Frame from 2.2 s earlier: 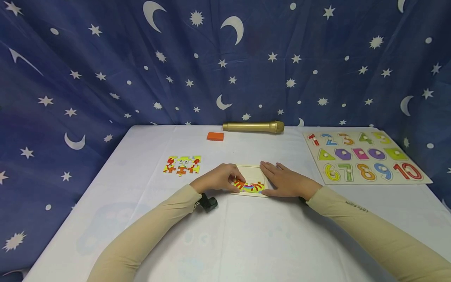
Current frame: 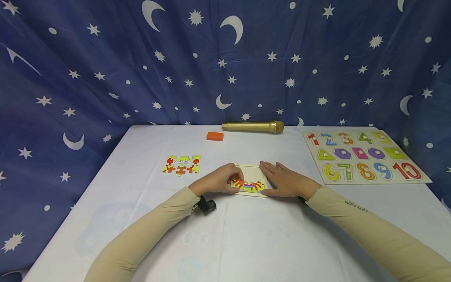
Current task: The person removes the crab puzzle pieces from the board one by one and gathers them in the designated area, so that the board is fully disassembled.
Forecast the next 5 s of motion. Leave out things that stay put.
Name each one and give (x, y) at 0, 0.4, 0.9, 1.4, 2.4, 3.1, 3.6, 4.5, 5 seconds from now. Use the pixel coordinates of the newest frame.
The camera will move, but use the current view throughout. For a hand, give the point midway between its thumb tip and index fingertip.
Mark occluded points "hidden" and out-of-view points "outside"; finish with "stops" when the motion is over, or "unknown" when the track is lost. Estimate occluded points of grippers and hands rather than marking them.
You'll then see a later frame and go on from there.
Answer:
yellow corner puzzle piece with red crab legs: (238, 184) (238, 184) (238, 185) (238, 186) (238, 186) (229, 179) (192, 171) (163, 179) (164, 179)
left hand: (239, 187) (240, 186) (242, 185) (239, 187) (234, 187) (226, 181) (189, 173) (160, 181) (160, 181)

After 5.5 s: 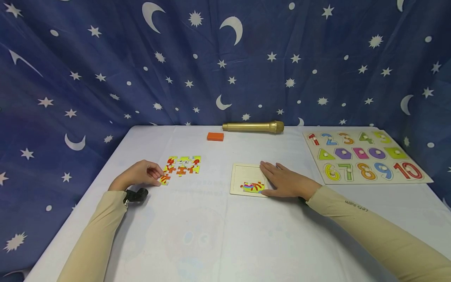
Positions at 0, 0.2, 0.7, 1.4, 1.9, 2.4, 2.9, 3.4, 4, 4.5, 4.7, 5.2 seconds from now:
left hand: (160, 181) (160, 181) (167, 173) (223, 172) (243, 184) stops

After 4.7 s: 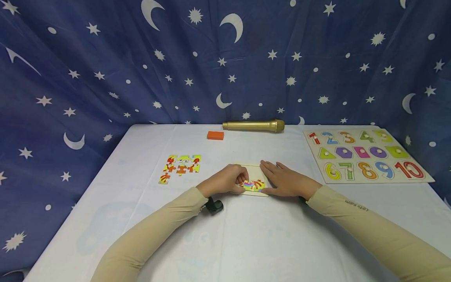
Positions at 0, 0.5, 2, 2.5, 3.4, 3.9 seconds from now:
puzzle piece with pink and blue crab mouth: (249, 186) (249, 185) (187, 171) (180, 179) stops
left hand: (245, 186) (245, 186) (183, 173) (175, 180) stops

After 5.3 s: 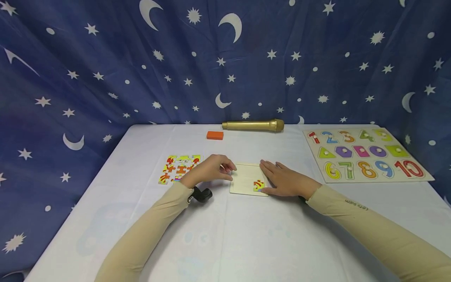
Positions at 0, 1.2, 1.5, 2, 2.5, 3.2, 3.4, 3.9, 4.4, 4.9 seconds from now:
yellow and blue corner puzzle piece with crab legs: (259, 186) (259, 187) (259, 186) (256, 185) (239, 179) (198, 169) (194, 176) stops
left hand: (232, 176) (254, 188) (254, 187) (252, 186) (235, 180) (195, 172) (190, 177) stops

